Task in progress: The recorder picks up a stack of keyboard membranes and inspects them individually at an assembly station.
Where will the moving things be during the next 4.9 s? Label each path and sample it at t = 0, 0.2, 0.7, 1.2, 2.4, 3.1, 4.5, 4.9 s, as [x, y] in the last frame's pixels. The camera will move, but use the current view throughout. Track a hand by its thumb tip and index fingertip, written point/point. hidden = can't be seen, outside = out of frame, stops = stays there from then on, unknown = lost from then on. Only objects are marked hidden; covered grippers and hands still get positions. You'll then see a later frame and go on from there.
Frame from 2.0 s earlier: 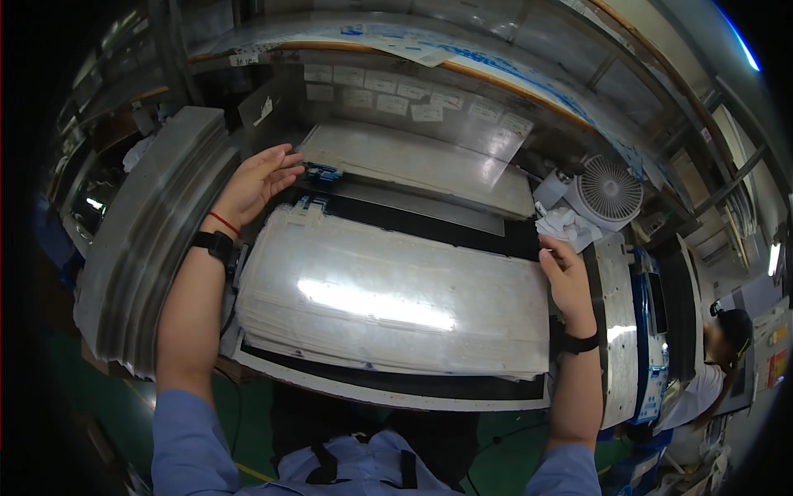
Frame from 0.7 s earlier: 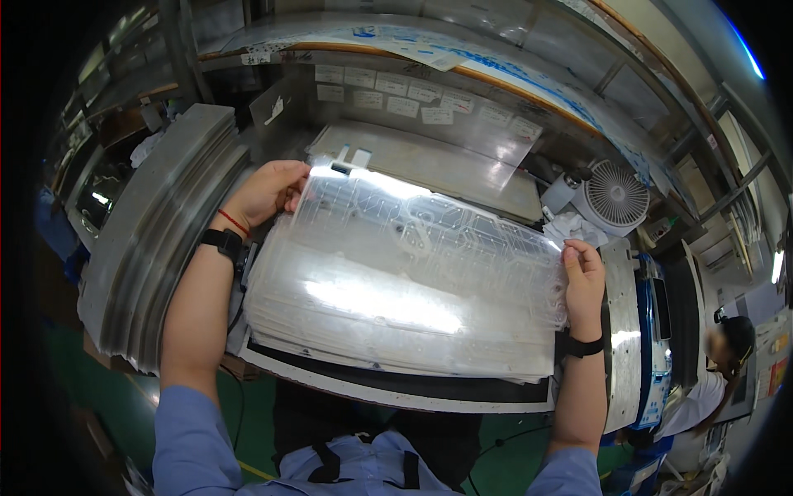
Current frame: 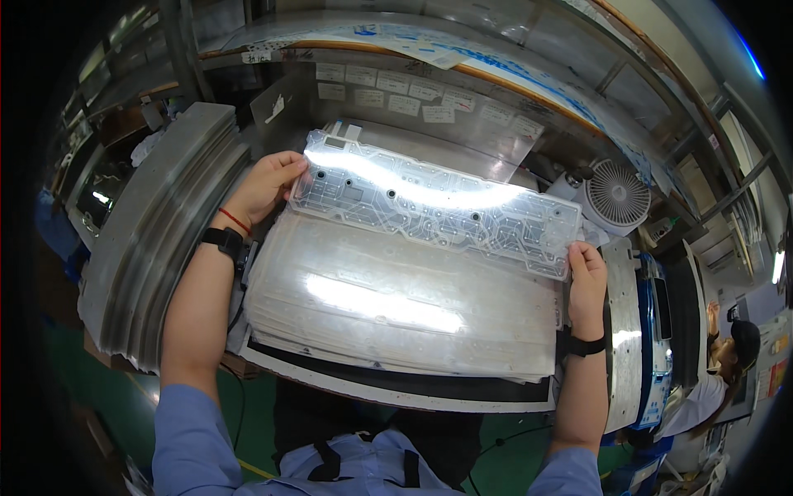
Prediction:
clear keyboard membrane: [436, 206] [434, 206] [435, 207] [434, 223] [423, 182] [430, 169] hidden hidden
clear keyboard membrane: [415, 267] [415, 267] [415, 267] [415, 267] [415, 267] [431, 258] [444, 194] [440, 211]
left hand: [303, 161]/[308, 170] [303, 161]/[307, 172] [301, 159]/[306, 167] [300, 157]/[312, 151] [291, 149]/[304, 144] [298, 154]/[313, 168] [297, 156]/[303, 165] [306, 159]/[318, 149]
right hand: [573, 247]/[565, 248] [574, 247]/[566, 248] [578, 246]/[568, 249] [571, 250]/[575, 233] [564, 251]/[573, 227] [562, 251]/[559, 246] [576, 246]/[568, 250] [569, 250]/[576, 229]

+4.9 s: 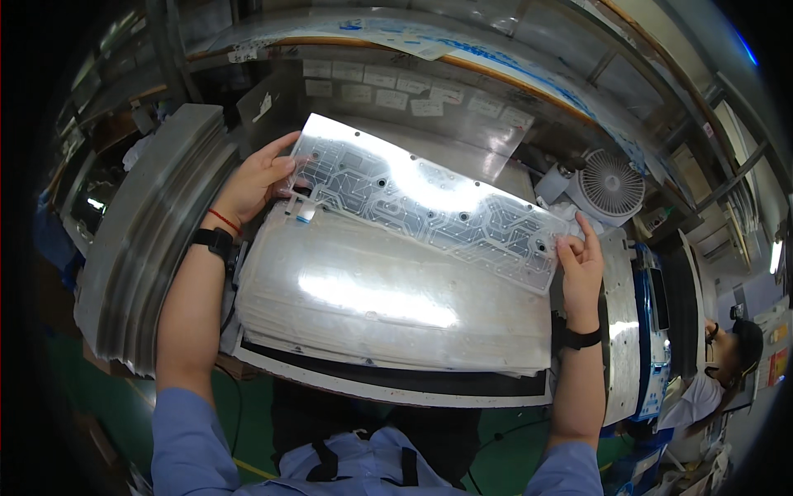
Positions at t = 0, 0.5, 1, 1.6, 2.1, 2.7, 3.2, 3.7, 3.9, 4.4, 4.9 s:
clear keyboard membrane: [428, 205] [420, 182] [421, 155] [421, 155] [421, 155] [421, 155] [421, 155] hidden hidden hidden hidden
clear keyboard membrane: [415, 264] [415, 264] [413, 261] [421, 225] [422, 202] [421, 212] [421, 200] [418, 159] stops
left hand: [294, 157]/[305, 146] [281, 154]/[294, 151] [281, 151]/[293, 150] [302, 178]/[306, 187] [291, 156]/[297, 165] [285, 150]/[297, 150] [285, 156]/[295, 157] [279, 148]/[290, 145] [283, 150]/[295, 149] [283, 152]/[296, 153] [286, 153]/[298, 155]
right hand: [562, 241]/[569, 220] [564, 240]/[568, 221] [527, 268]/[526, 258] [551, 246]/[550, 240] [563, 239]/[556, 243] [571, 237]/[569, 226] [566, 240]/[566, 222] [530, 262]/[527, 250] [531, 265]/[528, 255] [533, 261]/[531, 250] [537, 257]/[535, 249]

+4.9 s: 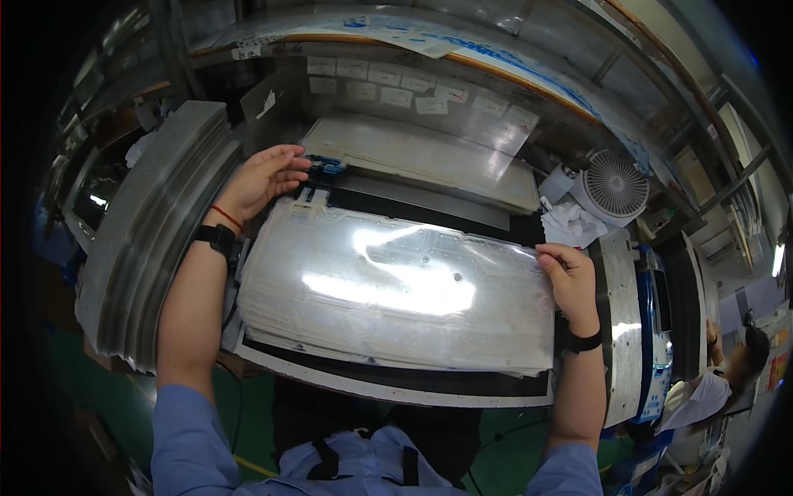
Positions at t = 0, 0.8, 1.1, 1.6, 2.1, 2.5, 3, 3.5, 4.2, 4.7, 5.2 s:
clear keyboard membrane: [419, 257] [421, 205] [427, 197] [427, 210] [428, 205] [424, 156] [424, 156] [424, 156] [424, 156] [424, 156] hidden
clear keyboard membrane: hidden [416, 263] [416, 263] [416, 263] [416, 263] [416, 263] [417, 257] [423, 209] [429, 194] [428, 204] [423, 160]
left hand: [289, 150]/[302, 153] [295, 157]/[301, 163] [295, 153]/[300, 162] [287, 151]/[297, 154] [299, 159]/[304, 161] [284, 144]/[293, 137] [285, 147]/[299, 150] [299, 161]/[306, 163] [284, 144]/[294, 150] [298, 163]/[304, 164] [283, 142]/[293, 138]
right hand: [540, 257]/[539, 249] [570, 236]/[563, 232] [571, 235]/[563, 238] [579, 237]/[576, 231] [567, 241]/[572, 222] [551, 247]/[549, 232] [542, 257]/[541, 250] [562, 239]/[558, 237] [579, 237]/[569, 237] [563, 243]/[570, 221] [552, 246]/[548, 231]

